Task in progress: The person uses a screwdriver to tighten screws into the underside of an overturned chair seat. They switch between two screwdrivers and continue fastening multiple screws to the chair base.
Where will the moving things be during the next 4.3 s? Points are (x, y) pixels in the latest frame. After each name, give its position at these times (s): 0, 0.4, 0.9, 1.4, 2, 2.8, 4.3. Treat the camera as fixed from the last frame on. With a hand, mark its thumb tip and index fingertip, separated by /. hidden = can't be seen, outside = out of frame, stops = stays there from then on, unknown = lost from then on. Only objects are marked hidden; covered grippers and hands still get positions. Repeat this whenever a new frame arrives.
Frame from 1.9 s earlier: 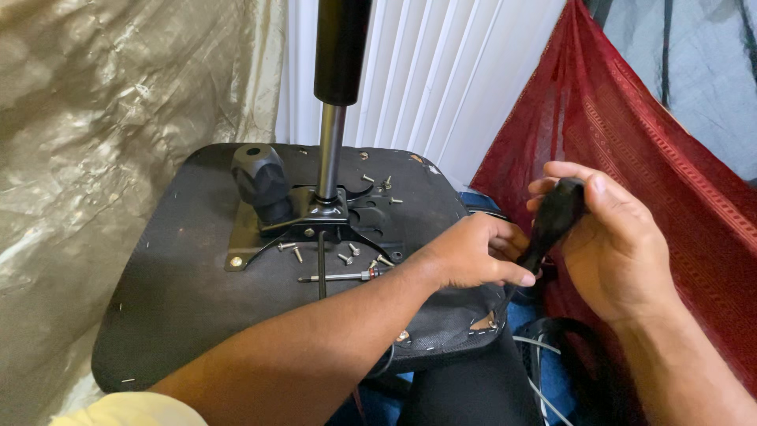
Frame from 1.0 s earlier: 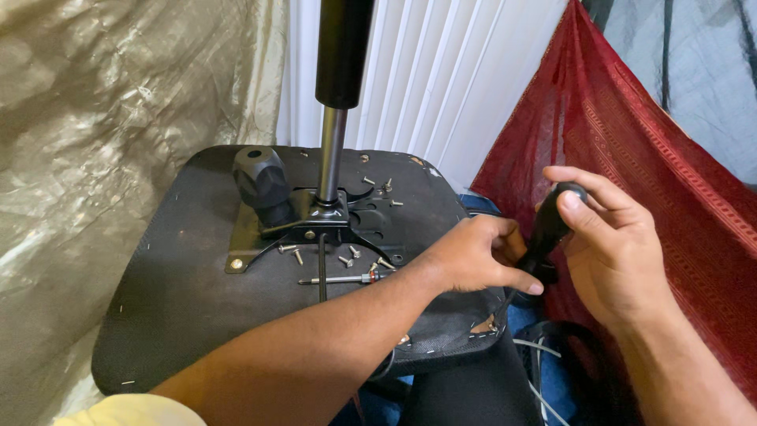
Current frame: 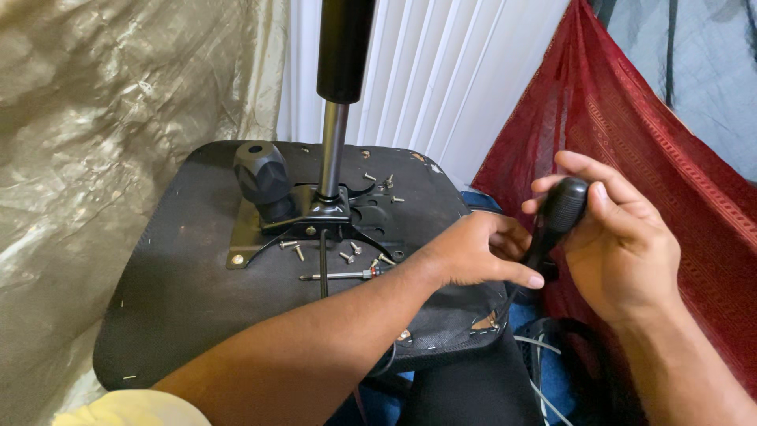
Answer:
left hand: (538, 285)/(530, 254) (530, 283)/(533, 252) (535, 289)/(529, 255) (530, 280)/(545, 259) (522, 264)/(549, 245) (527, 273)/(552, 263) (530, 279)/(547, 264)
right hand: (598, 186)/(562, 164) (584, 190)/(565, 164) (572, 199)/(563, 162) (593, 196)/(559, 165) (585, 190)/(572, 165) (570, 211)/(566, 173) (594, 205)/(565, 172)

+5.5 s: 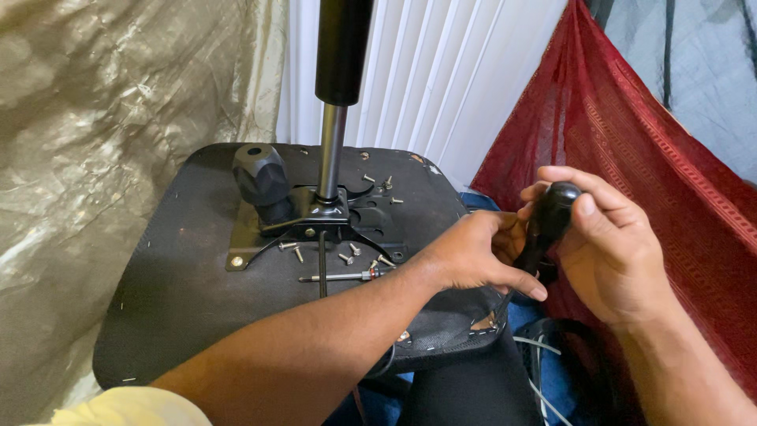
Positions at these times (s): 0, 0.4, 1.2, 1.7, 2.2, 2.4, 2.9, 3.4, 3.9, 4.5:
left hand: (540, 294)/(523, 258) (536, 295)/(522, 261) (533, 291)/(541, 253) (533, 295)/(512, 259) (529, 294)/(512, 265) (538, 294)/(518, 259) (538, 293)/(517, 262) (532, 293)/(538, 260) (493, 318)/(508, 305) (488, 330)/(499, 317)
right hand: (581, 200)/(548, 176) (586, 203)/(554, 176) (588, 198)/(549, 179) (574, 203)/(549, 178) (571, 203)/(550, 180) (552, 212)/(551, 178) (551, 208)/(554, 175) (545, 216)/(552, 180) (579, 199)/(558, 172) (591, 200)/(562, 174)

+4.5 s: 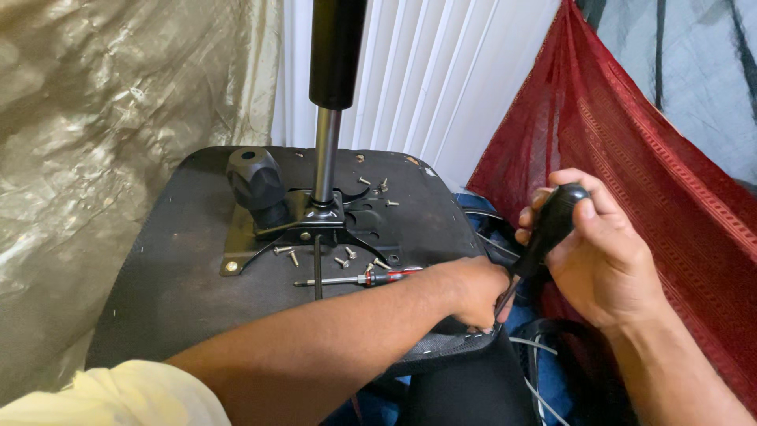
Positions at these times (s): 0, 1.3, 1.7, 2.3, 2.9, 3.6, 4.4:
right hand: (585, 201)/(557, 175) (591, 186)/(579, 184) (584, 197)/(571, 172) (585, 179)/(560, 160) (587, 195)/(560, 165) (549, 205)/(551, 171) (577, 193)/(550, 173)

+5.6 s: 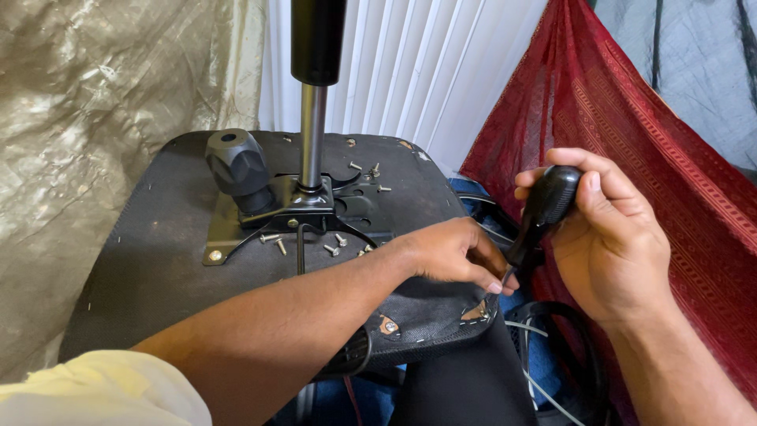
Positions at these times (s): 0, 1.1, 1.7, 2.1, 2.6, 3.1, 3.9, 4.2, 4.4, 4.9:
black-handled screwdriver: (535, 226) (540, 229) (543, 228) (543, 226) (538, 230) (536, 230) (512, 224) (465, 228) (448, 229) (444, 230)
left hand: (494, 292)/(511, 281) (507, 290)/(520, 278) (509, 290)/(519, 275) (511, 291)/(508, 274) (513, 295)/(507, 278) (512, 300)/(520, 283) (469, 297)/(459, 280) (432, 300)/(426, 285) (423, 300)/(420, 287) (421, 300)/(418, 286)
right hand: (588, 174)/(556, 155) (561, 193)/(561, 156) (587, 187)/(566, 159) (598, 182)/(568, 152) (568, 194)/(561, 154) (590, 186)/(554, 157) (551, 182)/(543, 140) (480, 189)/(486, 148) (447, 195)/(460, 150) (436, 202)/(453, 156)

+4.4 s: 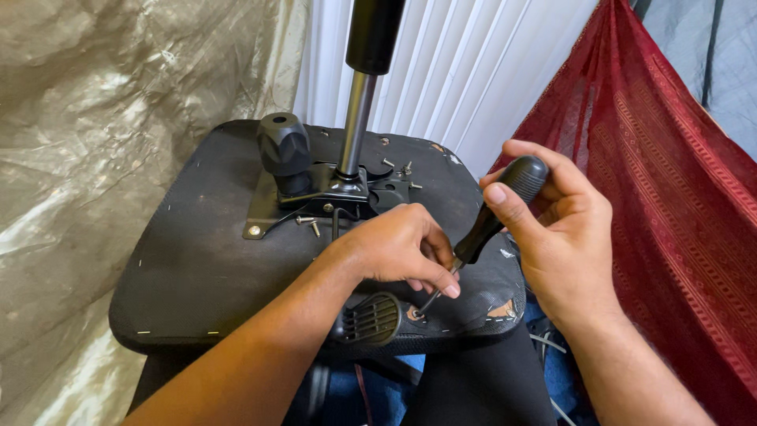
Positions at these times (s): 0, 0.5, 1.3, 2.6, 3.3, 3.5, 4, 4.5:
black-handled screwdriver: (486, 225) (482, 225) (468, 232) stops
left hand: (454, 292)/(450, 280) (452, 291)/(448, 279) (443, 292)/(454, 275) (441, 300)/(453, 281) (435, 310)/(440, 289) (429, 309)/(444, 297) (432, 313)/(429, 294) (433, 306)/(438, 294)
right hand: (491, 190)/(506, 149) (480, 197)/(499, 153) (485, 220)/(487, 151) (508, 199)/(495, 147) (509, 191)/(493, 148) (512, 182)/(485, 150) (486, 185)/(473, 151) (501, 175)/(473, 150)

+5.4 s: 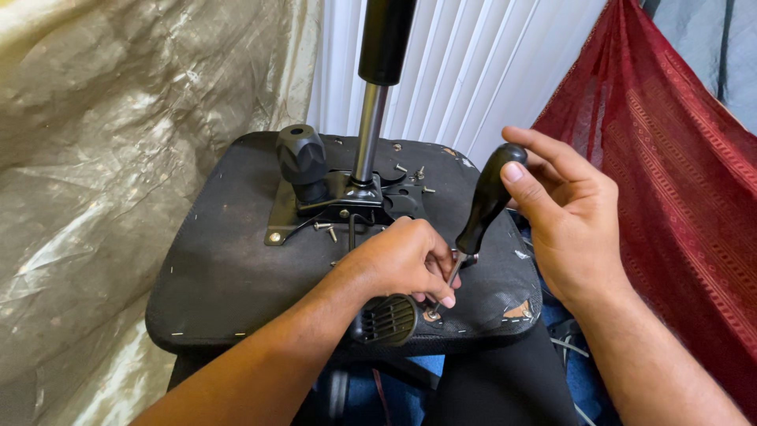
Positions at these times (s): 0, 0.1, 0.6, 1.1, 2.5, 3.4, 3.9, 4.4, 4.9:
left hand: (447, 300)/(448, 285) (447, 301)/(445, 287) (441, 304)/(458, 289) (441, 304)/(447, 287) (444, 284)/(470, 274) (450, 297)/(459, 284) (446, 302)/(458, 288) (446, 304)/(444, 286) (448, 298)/(453, 279)
right hand: (507, 171)/(506, 135) (509, 171)/(504, 137) (517, 184)/(498, 145) (504, 183)/(500, 140) (487, 194)/(504, 143) (504, 198)/(495, 150) (516, 185)/(496, 148) (510, 186)/(497, 145) (515, 181)/(493, 151)

